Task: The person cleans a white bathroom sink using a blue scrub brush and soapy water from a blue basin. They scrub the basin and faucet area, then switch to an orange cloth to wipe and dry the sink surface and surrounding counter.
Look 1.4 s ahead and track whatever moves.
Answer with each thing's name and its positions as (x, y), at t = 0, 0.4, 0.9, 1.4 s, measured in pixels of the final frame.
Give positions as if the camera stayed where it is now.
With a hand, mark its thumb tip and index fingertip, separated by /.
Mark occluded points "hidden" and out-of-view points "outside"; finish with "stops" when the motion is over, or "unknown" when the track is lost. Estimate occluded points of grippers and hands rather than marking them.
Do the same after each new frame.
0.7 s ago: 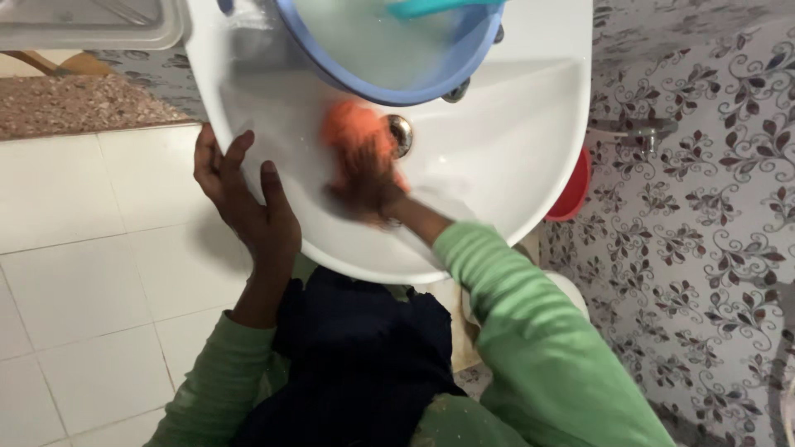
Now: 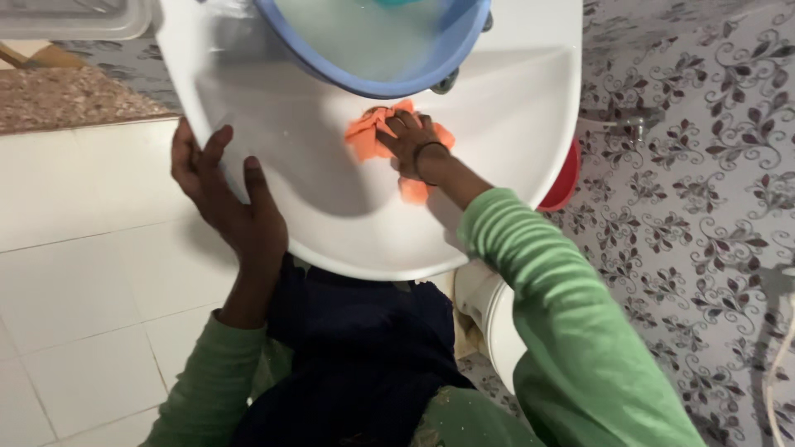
orange cloth: (397, 144) (388, 148) (398, 144) (369, 127)
left hand: (246, 160)/(220, 133) (242, 158)/(221, 130) (248, 158)/(228, 130) (255, 149)/(237, 127)
right hand: (390, 171)/(376, 132) (383, 162)/(372, 126) (391, 147)/(390, 107) (353, 161)/(337, 138)

